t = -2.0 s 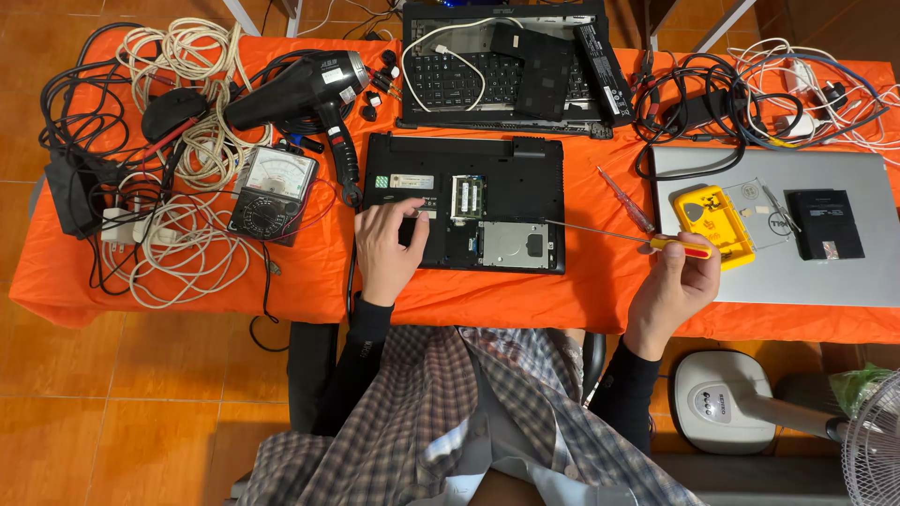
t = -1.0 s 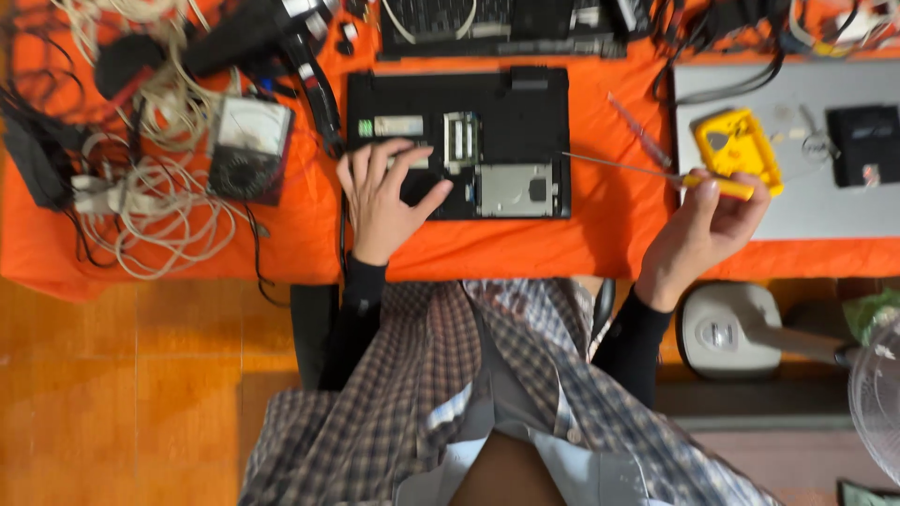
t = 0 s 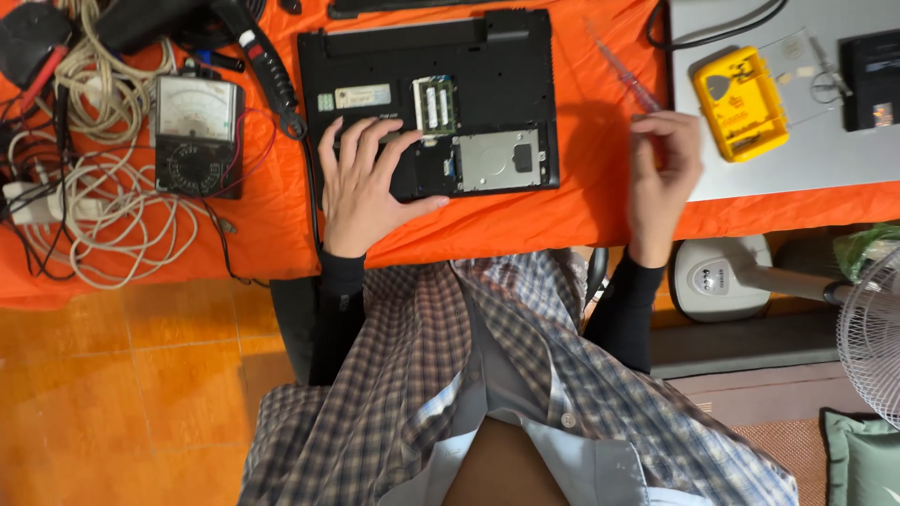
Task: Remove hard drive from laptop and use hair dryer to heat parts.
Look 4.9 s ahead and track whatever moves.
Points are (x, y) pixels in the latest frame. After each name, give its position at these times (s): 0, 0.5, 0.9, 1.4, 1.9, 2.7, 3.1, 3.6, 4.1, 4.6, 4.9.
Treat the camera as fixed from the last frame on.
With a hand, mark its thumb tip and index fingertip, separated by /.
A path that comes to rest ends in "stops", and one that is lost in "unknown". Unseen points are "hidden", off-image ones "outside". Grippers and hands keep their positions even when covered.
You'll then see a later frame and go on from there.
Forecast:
yellow and red handled screwdriver: (628, 112) (603, 97) (607, 87) stops
clear pink tester screwdriver: (624, 73) (624, 73) (634, 80) (669, 97) (621, 124) (607, 124) (604, 110) (612, 116) (612, 126) stops
left hand: (446, 201)/(415, 138) (448, 200)/(409, 119) (448, 204)/(410, 122) (446, 204)/(409, 122) (442, 203)/(407, 122) (497, 182)/(468, 115) (502, 179)/(471, 113) (502, 180)/(471, 113) (501, 179)/(462, 99) stops
right hand: (638, 139)/(638, 131) (613, 136)/(607, 114) (644, 91)/(655, 73) (662, 91)/(665, 80) (614, 127)/(635, 124) (618, 123)/(625, 115) (599, 124)/(619, 117) (616, 122)/(640, 93) (619, 118)/(637, 115) (628, 113)/(650, 89) (624, 116)/(645, 91)

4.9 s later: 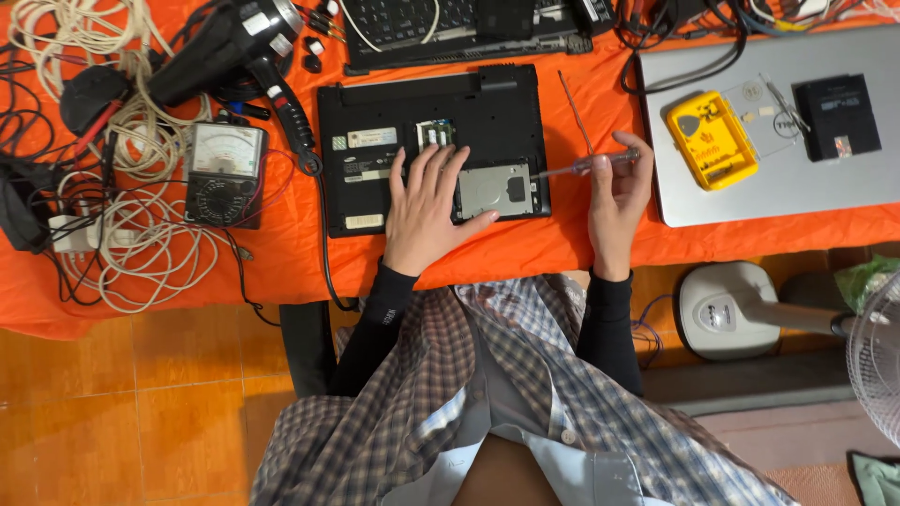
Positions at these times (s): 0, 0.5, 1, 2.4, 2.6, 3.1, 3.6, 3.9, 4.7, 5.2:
clear pink tester screwdriver: (586, 166) (583, 161) (586, 159) (589, 157) (591, 157) (596, 157) (621, 141) (617, 129) (602, 132) (602, 132)
hard drive in metal caddy: (496, 191) (496, 191) (496, 191) (497, 179) (496, 178) (491, 174) (475, 162) (469, 155) (433, 111) (479, 88)
left hand: (496, 215)/(459, 149) (494, 215)/(460, 149) (493, 214)/(461, 150) (498, 220)/(470, 151) (500, 217)/(480, 149) (494, 213)/(473, 149) (487, 205)/(457, 146) (484, 202)/(454, 144) (417, 127)/(438, 100) (438, 65)/(488, 87)
right hand: (599, 156)/(616, 135) (594, 156)/(617, 129) (594, 155)/(617, 136) (606, 149)/(626, 144) (606, 152)/(629, 145) (616, 153)/(638, 144) (631, 148)/(642, 146) (619, 150)/(624, 139) (568, 126)/(572, 102) (493, 78)/(492, 59)

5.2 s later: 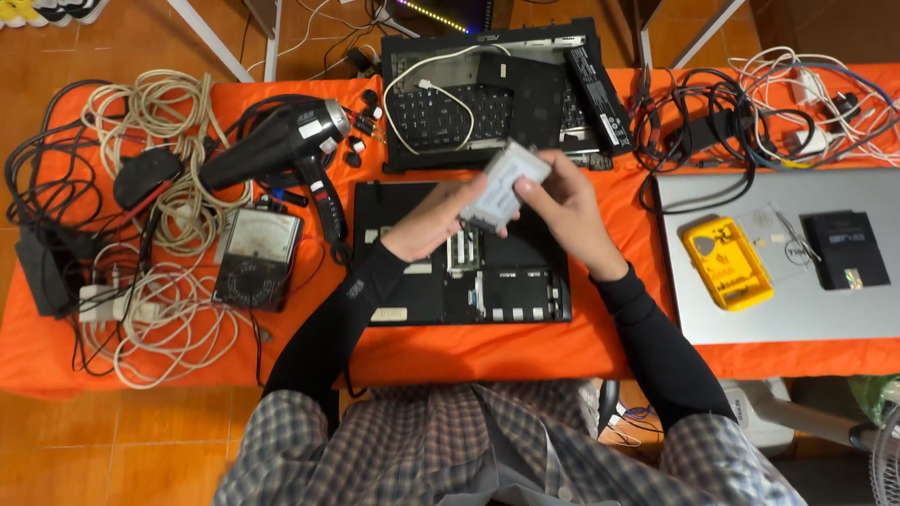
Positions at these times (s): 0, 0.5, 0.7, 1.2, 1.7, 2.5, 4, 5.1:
hard drive in metal caddy: (505, 186) (532, 167) (512, 174) (495, 196) (494, 200) (505, 194) (523, 182) (515, 179)
left hand: (473, 176)/(516, 190) (488, 183)/(479, 138) (464, 166)/(471, 166) (457, 150)/(477, 156) (463, 160)/(475, 160) (450, 158)/(460, 142) (461, 160)/(468, 162) (490, 183)/(502, 190)
right hand: (521, 185)/(521, 166) (551, 176)/(563, 164) (537, 189)/(541, 185) (512, 217)/(515, 206) (511, 221)/(517, 214) (537, 207)/(543, 192) (549, 198)/(554, 188) (533, 203)/(539, 193)

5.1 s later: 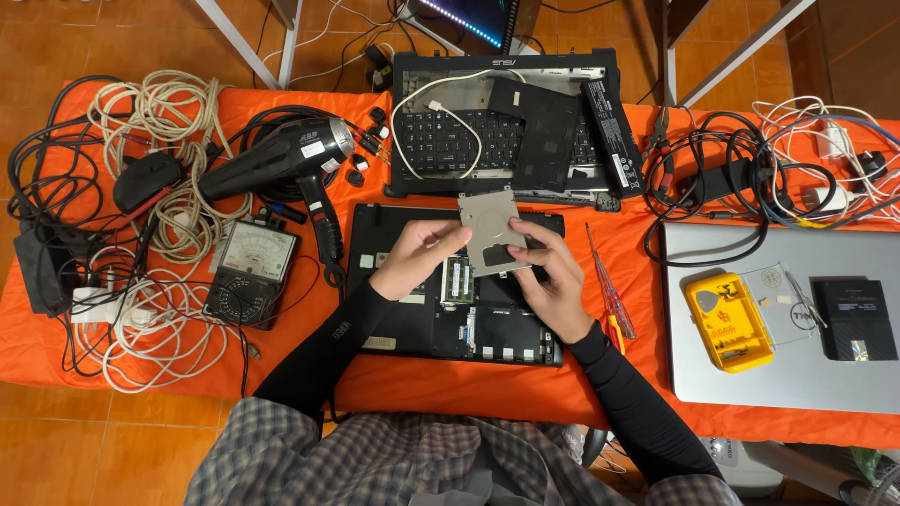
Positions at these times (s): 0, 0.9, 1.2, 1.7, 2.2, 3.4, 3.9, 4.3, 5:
hard drive in metal caddy: (494, 232) (480, 255) (485, 252) (492, 245) (481, 252) (482, 246) (484, 238) (469, 230) (485, 245)
small black drive connector: hidden (515, 239) (517, 240) (519, 234) (517, 241) (549, 240) (558, 227) (563, 221) (562, 212)
left hand: (467, 235)/(482, 236) (469, 236)/(479, 222) (501, 287)/(503, 220) (502, 280)/(494, 209) (498, 277)/(489, 218) (501, 274)/(488, 217) (494, 263)/(480, 209) (484, 250)/(460, 207) (505, 260)/(472, 201)
right hand: (509, 261)/(515, 252) (508, 250)/(515, 268) (514, 246)/(520, 265) (516, 240)/(525, 256) (515, 248)/(530, 259) (562, 232)/(542, 244) (571, 223)/(551, 221) (572, 223)/(566, 213) (568, 219)/(571, 207)

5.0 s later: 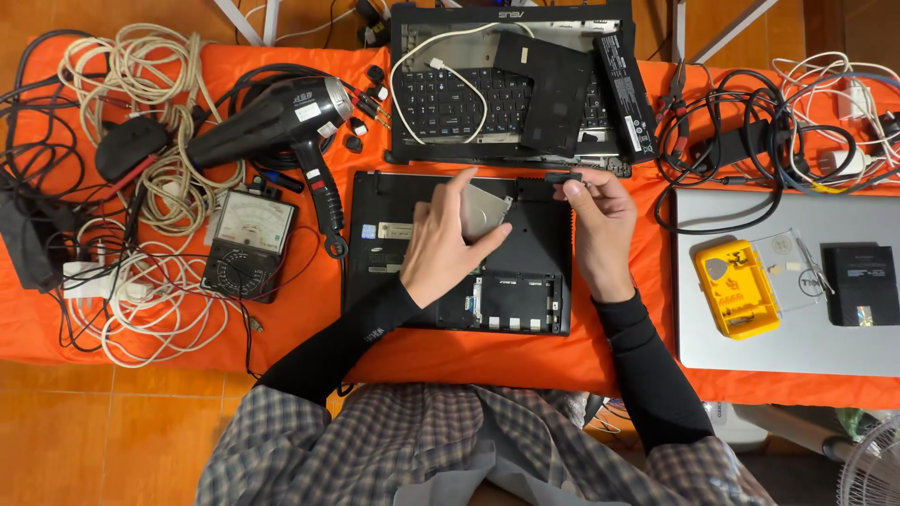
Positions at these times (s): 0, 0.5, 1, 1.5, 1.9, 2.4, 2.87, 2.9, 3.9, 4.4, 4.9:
hard drive in metal caddy: (481, 214) (502, 217) (484, 239) stops
small black drive connector: (562, 179) (549, 182) (522, 183) (369, 149) (210, 117) (168, 139) (321, 135) (335, 135) (381, 164) stops
black hair dryer: (278, 121) (278, 121) (278, 121) (278, 121) (278, 121) (287, 87) (481, 140) (486, 143) (523, 177) stops
left hand: (502, 229)/(468, 166) (488, 234)/(465, 165) (499, 219)/(488, 172) (369, 160)/(379, 144) (222, 126)/(203, 93) (183, 142)/(134, 119) (326, 147)/(302, 123) (338, 149)/(316, 125) (385, 179)/(377, 145) (379, 179)/(370, 145) (378, 179)/(359, 140)
right hand: (569, 186)/(572, 174) (560, 189)/(558, 177) (536, 195)/(537, 180) (396, 182)/(390, 143) (308, 159)/(342, 151) (317, 143)/(339, 145) (478, 206)/(486, 189) (485, 210)/(490, 197) (504, 235)/(511, 226) (505, 237)/(510, 230) (501, 241)/(507, 233)

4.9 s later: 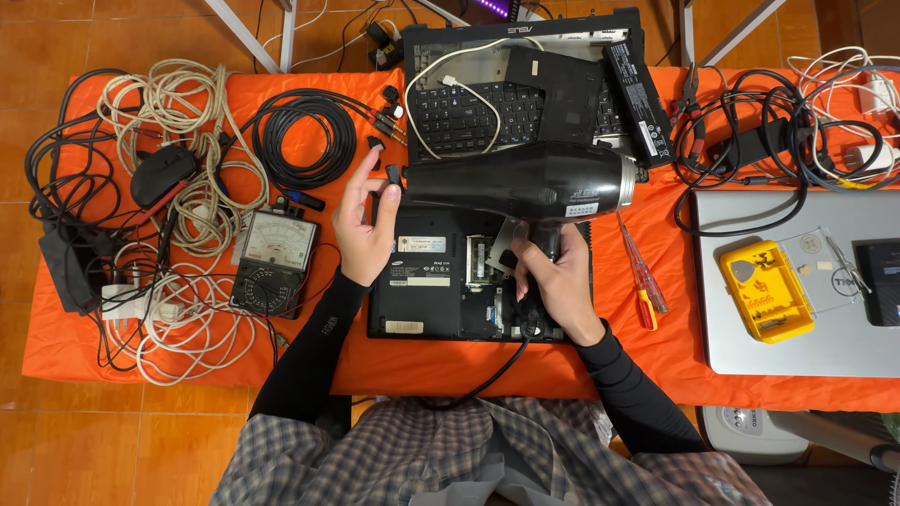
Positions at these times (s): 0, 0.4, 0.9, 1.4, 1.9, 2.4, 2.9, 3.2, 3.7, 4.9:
hard drive in metal caddy: (506, 245) (506, 245) (506, 245) (506, 245) (506, 245) (506, 245) (506, 245) (506, 245) (605, 205) (232, 133)
small black drive connector: (392, 174) (390, 173) (385, 175) (363, 177) (401, 175) (293, 137) (520, 113) (631, 101) hidden hidden
black hair dryer: (533, 183) (535, 181) (529, 185) (522, 189) (531, 179) (480, 144) (383, 155) (365, 174) (384, 153) (473, 147)
left hand: (396, 189)/(378, 153) (392, 188)/(382, 155) (392, 188)/(370, 149) (375, 184)/(349, 172) (401, 186)/(393, 162) (301, 126)/(281, 129) (631, 107)/(641, 96) (636, 115)/(650, 86) (585, 193)/(556, 125) (188, 147)/(165, 56)
right hand: (518, 244)/(524, 236) (520, 242)/(524, 230) (515, 243)/(520, 233) (510, 246)/(517, 236) (520, 238)/(527, 225) (471, 209)/(477, 190) (399, 224)/(397, 232) (392, 238)/(389, 235) (400, 233)/(395, 229) (459, 214)/(469, 201)

